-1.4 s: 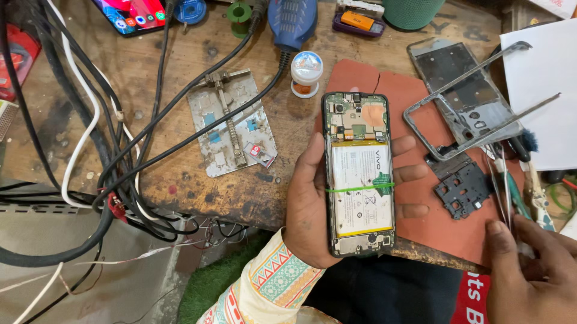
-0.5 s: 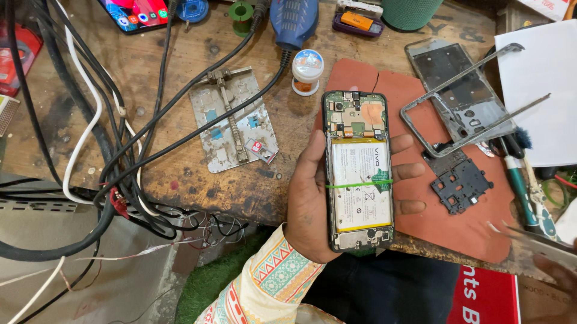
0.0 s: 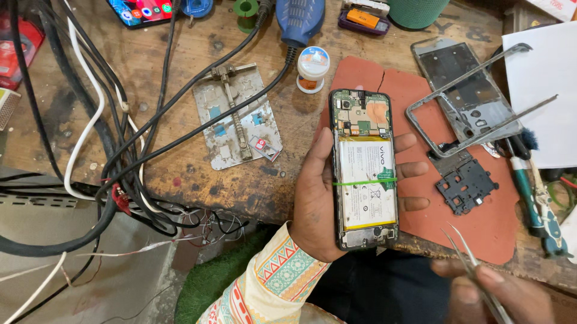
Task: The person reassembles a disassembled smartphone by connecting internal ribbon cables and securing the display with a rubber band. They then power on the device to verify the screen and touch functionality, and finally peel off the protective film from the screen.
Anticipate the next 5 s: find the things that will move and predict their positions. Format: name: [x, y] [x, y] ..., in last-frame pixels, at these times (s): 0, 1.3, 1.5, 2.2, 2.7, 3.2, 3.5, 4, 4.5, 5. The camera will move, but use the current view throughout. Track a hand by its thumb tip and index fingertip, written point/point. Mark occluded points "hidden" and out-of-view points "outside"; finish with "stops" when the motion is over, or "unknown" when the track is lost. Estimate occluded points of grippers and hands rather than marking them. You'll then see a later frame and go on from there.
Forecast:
Vivo smartphone with green rubber band: [364, 170] [360, 164] [355, 162] [355, 165] [357, 168] [350, 166] [354, 169] [351, 170] stops
curved metal tweezers: [478, 277] [376, 285] [399, 275] [412, 283] [437, 272] [507, 269] [532, 239] [514, 241] stops
toothbrush with blue bristles: [542, 193] [542, 193] [542, 193] [542, 193] [542, 193] [542, 193] [542, 193] [542, 193] [504, 234] [469, 272]
left hand: [321, 134]/[381, 119] [316, 130]/[375, 127] [308, 132]/[372, 121] [305, 129]/[377, 113] [309, 128]/[384, 108] [301, 132]/[369, 102] [302, 134]/[369, 105] [300, 135]/[368, 108] stops
right hand: [445, 258]/[455, 244] [363, 275]/[373, 265] [390, 274]/[419, 261] [408, 283]/[427, 282] [423, 273]/[439, 267] [480, 257]/[509, 277] [472, 250]/[499, 236] [560, 236]/[574, 230] [566, 245]/outside [484, 282]/[491, 267]

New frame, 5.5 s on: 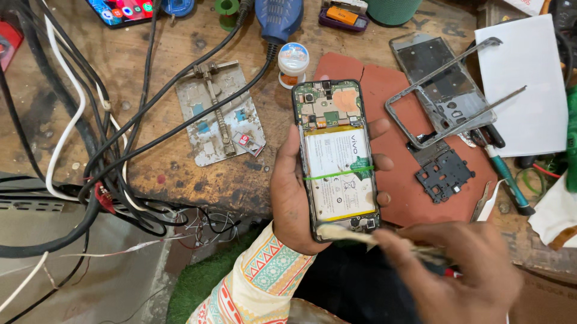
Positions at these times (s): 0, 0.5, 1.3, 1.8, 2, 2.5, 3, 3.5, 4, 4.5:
Vivo smartphone with green rubber band: [336, 160] [340, 164] [365, 172] [373, 178] [372, 177] [368, 176] [359, 174] [364, 186] [378, 204] [381, 212]
toothbrush with blue bristles: [401, 245] [417, 250] [421, 227] [409, 236] [399, 240] [413, 216] [440, 252] [472, 241] [506, 220] [553, 202]
left hand: [290, 125]/[351, 117] [288, 125]/[353, 117] [296, 120]/[391, 141] [299, 122]/[407, 149] [299, 122]/[408, 145] [294, 121]/[401, 145] [315, 116]/[399, 132] [334, 130]/[405, 147] [351, 151]/[410, 174] [359, 166]/[420, 190]
right hand: [392, 236]/[412, 231] [406, 233]/[424, 228] [403, 234]/[423, 220] [400, 229]/[420, 219] [382, 230]/[402, 219] [388, 222]/[409, 215] [436, 249]/[450, 241] [461, 231]/[479, 235] [495, 208]/[508, 217] [543, 217]/[544, 223]

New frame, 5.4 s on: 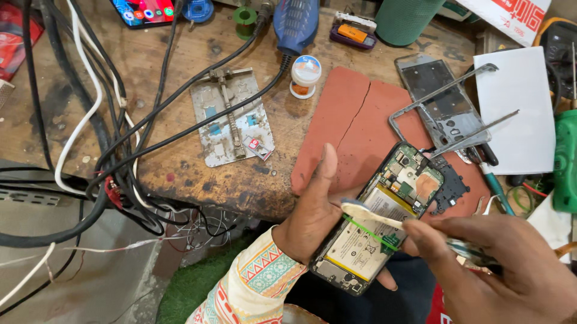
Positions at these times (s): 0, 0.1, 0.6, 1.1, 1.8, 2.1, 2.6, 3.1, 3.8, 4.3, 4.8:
Vivo smartphone with green rubber band: [377, 219] [373, 220] [375, 224] [374, 223] [371, 220] [370, 226] [371, 226] [366, 222] [362, 219] stops
toothbrush with blue bristles: [428, 236] [422, 231] [465, 183] [486, 199] [504, 210] [516, 231] [498, 203] outside [540, 205] stops
small white cloth: [552, 221] [552, 221] [552, 221] [552, 221] [552, 221] [552, 221] [552, 221] [552, 221] [552, 221] [566, 225] outside
left hand: [317, 156]/[404, 201] [316, 156]/[403, 201] [315, 157]/[402, 202] [315, 150]/[405, 197] [311, 150]/[400, 189] [309, 159]/[401, 196] [315, 163]/[396, 199] [314, 164]/[395, 190] [306, 160]/[401, 176] [305, 161]/[397, 171] [317, 168]/[396, 175]
right hand: [420, 233]/[441, 233] [416, 221]/[441, 222] [459, 172]/[484, 182] [483, 187]/[500, 199] [491, 202]/[503, 214] [497, 225]/[507, 238] [471, 184]/[486, 197] [576, 241]/[563, 245] [562, 255]/[567, 251] [542, 240]/[549, 240] [576, 241]/outside

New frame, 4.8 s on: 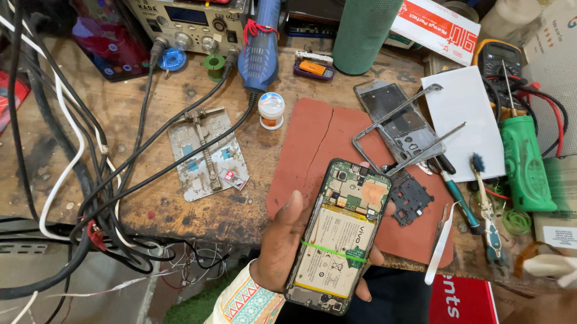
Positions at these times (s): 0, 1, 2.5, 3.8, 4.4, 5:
Vivo smartphone with green rubber band: [338, 237] [336, 236] [311, 220] [352, 210] stops
curved metal tweezers: [441, 243] [441, 243] [445, 234] [464, 208] stops
small white cloth: [554, 268] [349, 176] [491, 204] stops
left hand: [294, 188]/[366, 189] [320, 198]/[371, 207] [278, 187]/[328, 165] [273, 178]/[334, 159] [275, 178]/[335, 156] [277, 178]/[333, 153]
right hand: [536, 234]/[545, 236] [354, 208]/[356, 185] [430, 246]/[447, 236] [409, 251]/[405, 224] [399, 252]/[407, 225] [396, 251]/[407, 226]

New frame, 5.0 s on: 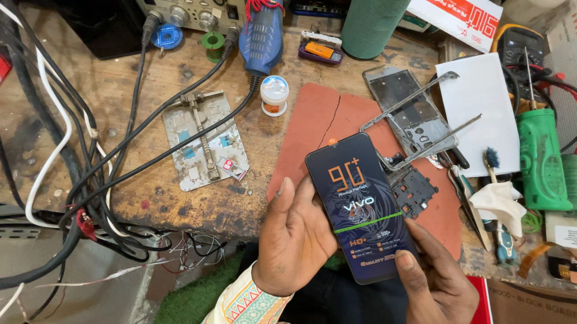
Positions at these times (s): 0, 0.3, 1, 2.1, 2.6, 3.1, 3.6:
Vivo smartphone with green rubber band: [361, 209] [362, 208] [362, 209] [364, 210] [364, 210] [351, 197] [349, 195]
left hand: [282, 177]/[341, 150] [282, 177]/[346, 153] [284, 178]/[344, 153] [287, 180]/[346, 156] [288, 179]/[347, 154] [254, 181]/[324, 149] [260, 166]/[328, 147]
right hand: [401, 252]/[413, 226] [401, 251]/[413, 226] [396, 251]/[411, 225] [430, 239]/[419, 230] [424, 238]/[418, 230] [440, 240]/[414, 227] [429, 240]/[413, 228]

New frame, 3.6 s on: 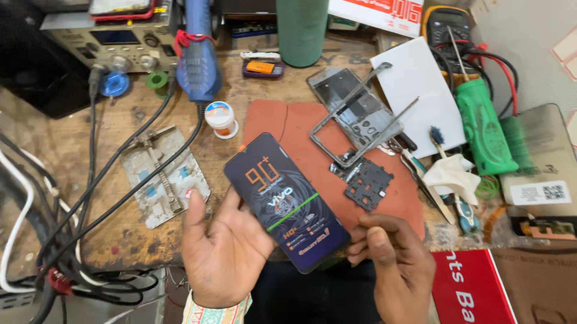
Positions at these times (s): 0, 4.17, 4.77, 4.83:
right hand: [377, 231]/[365, 221] outside [360, 225]/[352, 217] [357, 226]/[350, 219]

